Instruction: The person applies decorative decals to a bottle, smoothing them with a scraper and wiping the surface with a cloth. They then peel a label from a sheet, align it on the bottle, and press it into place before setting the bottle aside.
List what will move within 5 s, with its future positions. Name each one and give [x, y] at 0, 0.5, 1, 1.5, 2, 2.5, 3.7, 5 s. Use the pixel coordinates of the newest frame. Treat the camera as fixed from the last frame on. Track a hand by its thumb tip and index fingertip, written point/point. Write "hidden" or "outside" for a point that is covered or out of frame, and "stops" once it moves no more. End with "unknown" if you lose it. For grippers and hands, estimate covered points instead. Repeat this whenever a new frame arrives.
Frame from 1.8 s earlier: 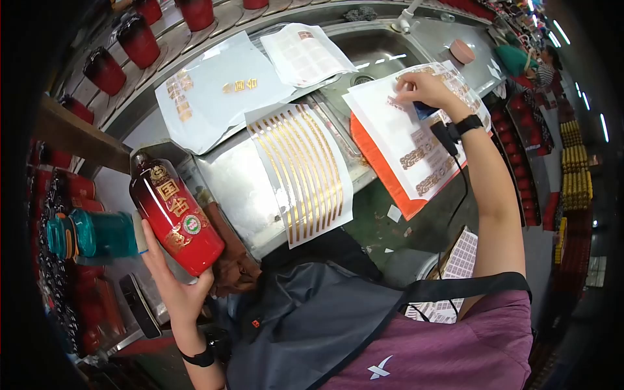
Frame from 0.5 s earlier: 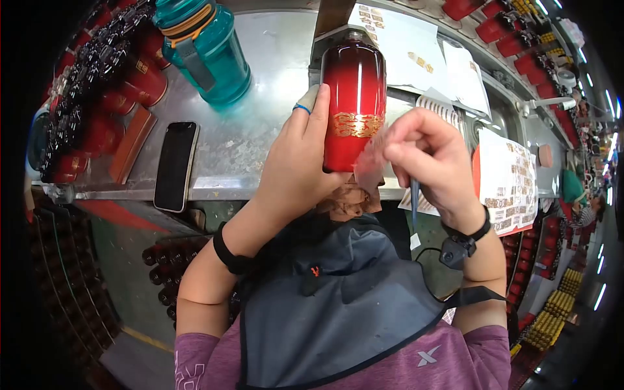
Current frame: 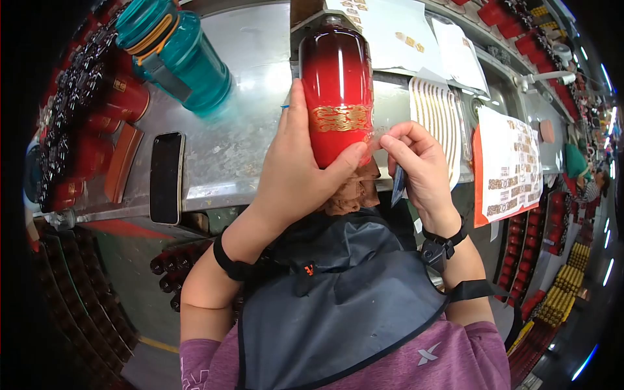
blue plastic scraper: [399, 185] [403, 192] [397, 188] [396, 190] [415, 148] [362, 174] [399, 174] [391, 177]
clear decal with gold text: [371, 146] [359, 146] [355, 145] [355, 148] [354, 147] [354, 145] [357, 147] [348, 147]
left hand: [362, 153]/[298, 84] [363, 161]/[320, 81] [350, 152]/[318, 84] [345, 158]/[295, 85] [332, 156]/[306, 116] [333, 158]/[305, 110] [350, 144]/[298, 89] [338, 135]/[305, 88]
right hand: [386, 138]/[387, 138] [381, 149]/[379, 142] [370, 146]/[367, 116] [368, 147]/[376, 137] [420, 98]/[394, 112] [385, 187]/[361, 169] [385, 127]/[373, 139] [367, 136]/[360, 120]

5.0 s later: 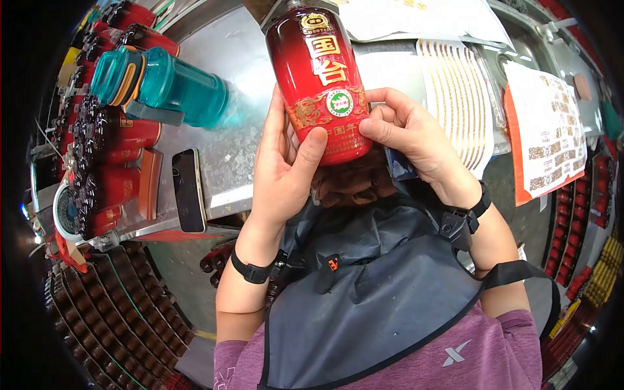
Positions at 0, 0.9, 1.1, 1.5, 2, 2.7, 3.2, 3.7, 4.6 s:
blue plastic scraper: [400, 163] [400, 164] [399, 164] [399, 165] [399, 166] [399, 165] [399, 164] [399, 165] [405, 148]
left hand: [321, 128]/[284, 84] [323, 129]/[285, 84] [324, 128]/[286, 82] [323, 125]/[288, 82] [322, 126]/[288, 82] [319, 123]/[299, 86] unknown
right hand: [360, 122]/[357, 102] [361, 122]/[356, 103] [360, 122]/[356, 104] [364, 122]/[356, 101] [361, 121]/[356, 103] [363, 123]/[356, 106] [366, 124]/[358, 105] [365, 126]/[357, 106] [386, 98]/[369, 95]

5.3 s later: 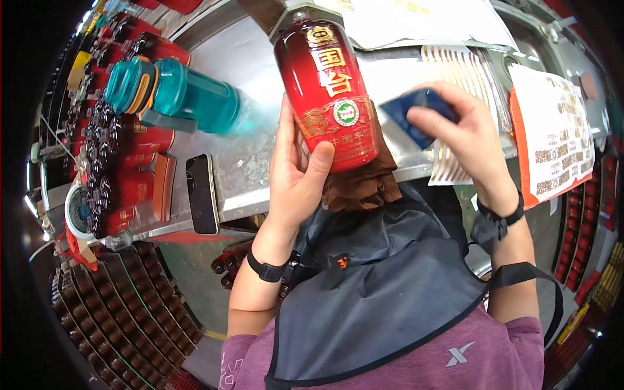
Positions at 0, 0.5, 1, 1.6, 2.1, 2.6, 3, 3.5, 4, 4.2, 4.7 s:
blue plastic scraper: [417, 115] [368, 142] [371, 159] [374, 160] [345, 168] [343, 193] [493, 217] [491, 201] [505, 262] [504, 301] [503, 189]
thin gold strip decal: hidden hidden hidden hidden hidden hidden hidden [488, 160] [489, 191] [467, 226] [402, 179]
left hand: [331, 139]/[286, 93] [357, 172]/[276, 90] [345, 173]/[275, 95] [355, 173]/[273, 92] [350, 167]/[279, 97] [355, 172]/[282, 99] [342, 183]/[361, 165] [352, 188]/[361, 157] [415, 253]/[463, 177] [439, 286]/[490, 188] [329, 216]/[333, 199]
right hand: [413, 113]/[409, 95] [371, 151]/[351, 130] [385, 162]/[357, 150] [397, 168]/[356, 155] [381, 177]/[339, 162] [378, 196]/[333, 188] [499, 185]/[487, 198] [489, 169]/[484, 172] [500, 216]/[493, 204] [493, 253]/[478, 245] [486, 147]/[473, 140]

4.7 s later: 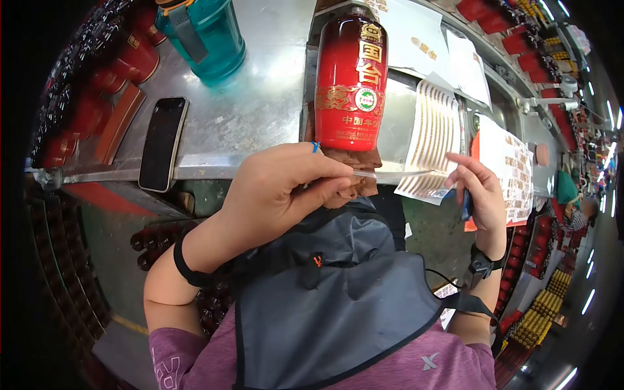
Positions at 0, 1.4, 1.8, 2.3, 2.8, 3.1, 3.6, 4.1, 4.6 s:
blue plastic scraper: [466, 204] hidden [402, 194] [400, 193] [399, 191] stops
thin gold strip decal: [395, 174] [370, 163] [362, 149] [356, 145] stops
left hand: [335, 186]/[347, 169] [331, 166]/[344, 150] [329, 154]/[330, 144] [329, 152]/[320, 143] [318, 148]/[313, 146] [319, 146]/[312, 145] [327, 146]/[315, 145] [327, 146]/[315, 145] [322, 144]/[313, 146]
right hand: [459, 169]/[448, 162] [384, 173]/[387, 151] [385, 153]/[381, 156] [379, 146]/[380, 155] [377, 144]/[377, 153] stops

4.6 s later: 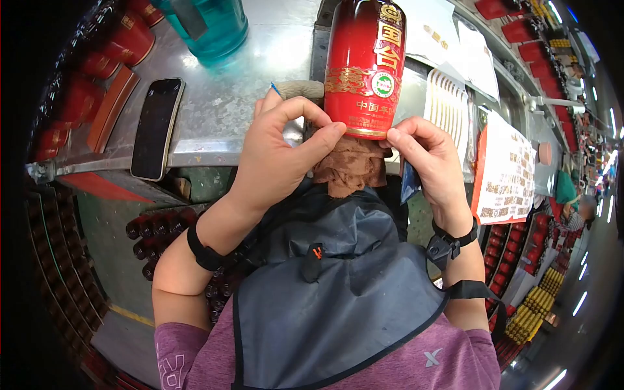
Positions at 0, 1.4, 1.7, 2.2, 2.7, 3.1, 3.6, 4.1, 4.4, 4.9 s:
red glossy liquor bottle: [365, 65] [365, 65] [365, 65] [360, 65] [360, 65] [359, 65] [359, 65] [351, 61] [357, 64] [362, 64]
left hand: [331, 131]/[320, 132] [314, 125]/[314, 117] [324, 136]/[308, 88] [347, 144]/[324, 76] unknown

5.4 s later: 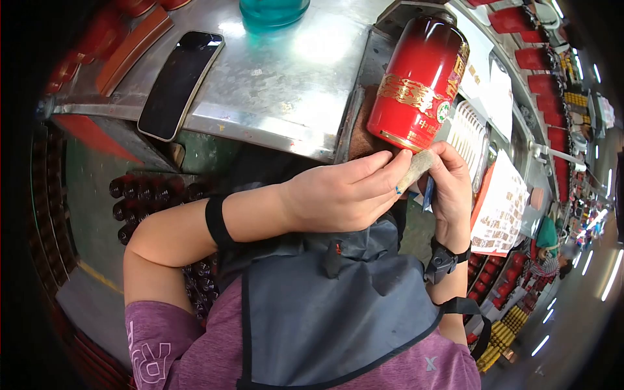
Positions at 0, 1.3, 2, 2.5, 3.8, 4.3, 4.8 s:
thin gold strip decal: [401, 140] [408, 144] [400, 139] [393, 138] [412, 149] stops
left hand: [383, 192]/[402, 170] [386, 136]/[373, 86] [385, 187]/[406, 169] [372, 188]/[393, 163] [369, 172]/[400, 160] [372, 179]/[401, 170] [398, 142]/[454, 104]

